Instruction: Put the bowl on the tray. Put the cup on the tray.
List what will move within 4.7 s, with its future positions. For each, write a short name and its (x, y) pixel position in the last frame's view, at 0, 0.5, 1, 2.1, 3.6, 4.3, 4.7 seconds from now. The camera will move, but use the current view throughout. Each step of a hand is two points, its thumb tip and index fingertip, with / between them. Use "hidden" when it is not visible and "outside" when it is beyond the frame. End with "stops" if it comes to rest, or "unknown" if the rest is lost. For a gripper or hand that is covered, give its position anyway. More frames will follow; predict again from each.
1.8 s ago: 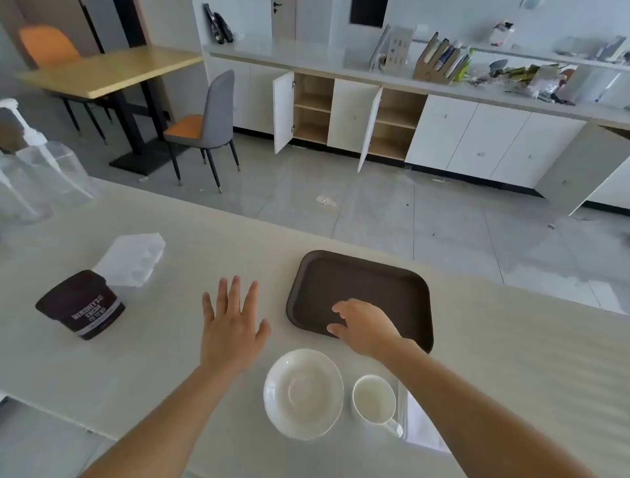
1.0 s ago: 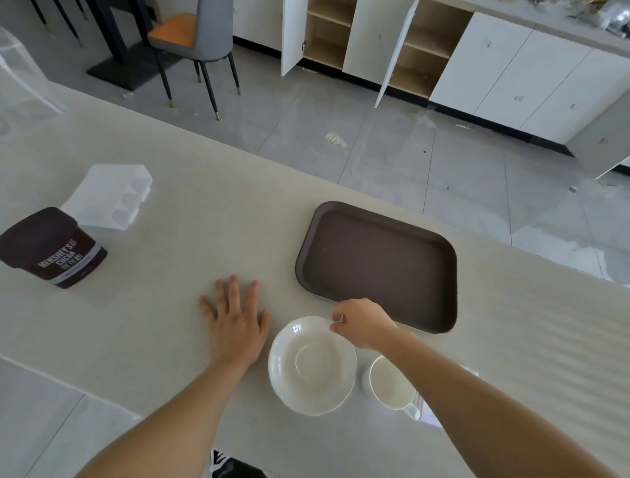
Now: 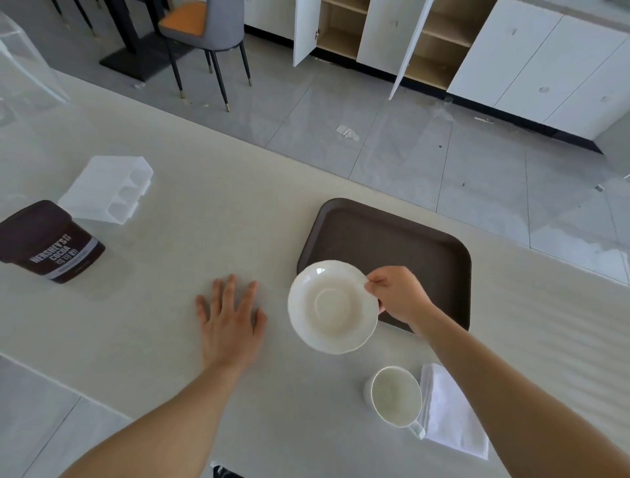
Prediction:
white shallow bowl: (333, 306) (345, 267) (344, 262) stops
white cup with handle: (396, 397) (396, 397) (396, 397) (396, 397) (406, 285) stops
right hand: (371, 286)/(363, 292) (380, 262)/(373, 263) (378, 249)/(369, 250) (423, 350)/(418, 348) (440, 291)/(432, 293) (440, 287)/(439, 276) (464, 347)/(463, 337)

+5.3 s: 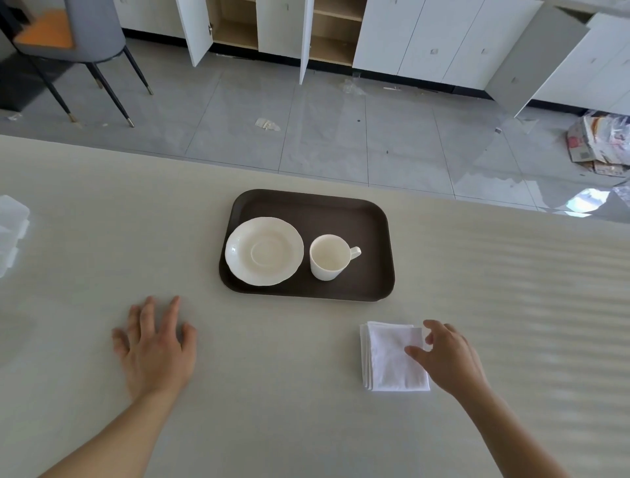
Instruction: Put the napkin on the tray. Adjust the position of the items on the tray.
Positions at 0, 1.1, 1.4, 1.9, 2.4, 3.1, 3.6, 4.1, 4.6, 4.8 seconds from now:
white shallow bowl: (264, 251) (264, 251) (264, 251) (264, 251) (264, 251) (264, 251) (264, 251) (265, 251) (268, 239) (267, 233)
folded white napkin: (396, 357) (407, 247) (388, 236) (373, 240) (373, 241) (367, 240) (369, 227) stops
right hand: (407, 345)/(424, 324) (420, 251)/(435, 235) (398, 244)/(413, 232) (386, 244)/(389, 239) (388, 256)/(400, 240) (370, 238)/(372, 227) (297, 219)/(298, 212) (290, 223)/(292, 227) (298, 215)/(293, 219) (301, 213)/(294, 217)

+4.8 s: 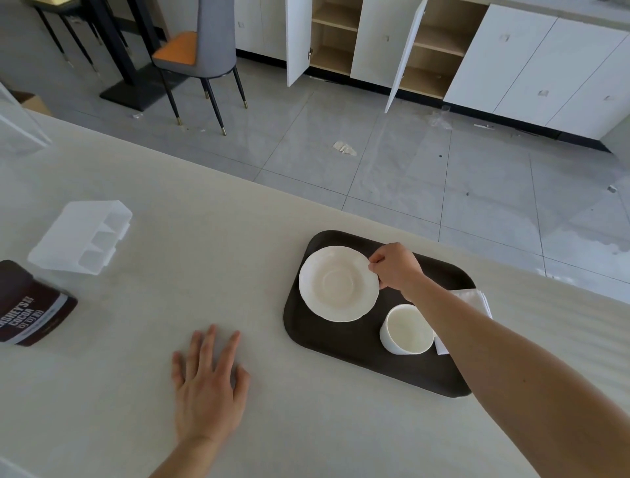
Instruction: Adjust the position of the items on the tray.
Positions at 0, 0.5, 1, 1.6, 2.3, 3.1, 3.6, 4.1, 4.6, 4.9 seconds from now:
white shallow bowl: (339, 283) (340, 265) stops
white cup with handle: (407, 330) (407, 330) (407, 330) (407, 330) (407, 330) (407, 318) (408, 283) (406, 275) stops
right hand: (377, 266)/(369, 269) (381, 264)/(375, 262) (378, 267)/(376, 263) (375, 268)/(374, 263) (468, 320)/(438, 306) (441, 327)/(435, 331) (415, 300)/(417, 315) (399, 288)/(399, 302) stops

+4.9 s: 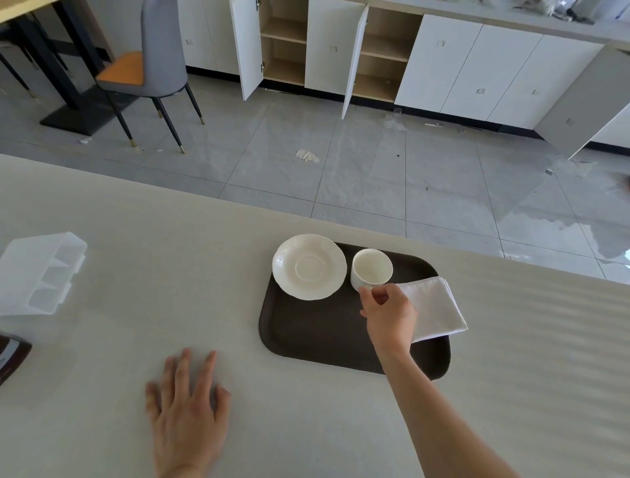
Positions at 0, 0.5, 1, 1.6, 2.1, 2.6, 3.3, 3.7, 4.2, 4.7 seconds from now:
folded white napkin: (431, 309) (437, 306) (441, 311) (432, 312) (426, 311) (425, 308) (424, 297) (421, 290) (418, 284) (418, 283)
left hand: (220, 391)/(212, 359) (222, 392)/(211, 362) (273, 380)/(262, 354) (354, 382)/(354, 364) (368, 371)/(361, 358) (377, 344)/(386, 332) (374, 335)/(387, 334) (371, 340)/(386, 327) (382, 336)/(395, 324) (418, 321)/(416, 300)
right hand: (364, 284)/(368, 297) (414, 311)/(412, 316) (459, 314)/(458, 312) (443, 327)/(449, 332) (432, 331)/(442, 317) (431, 343)/(439, 323) (431, 332)/(441, 320) (430, 323)/(439, 312) (429, 317)/(438, 308) (434, 301)/(440, 273)

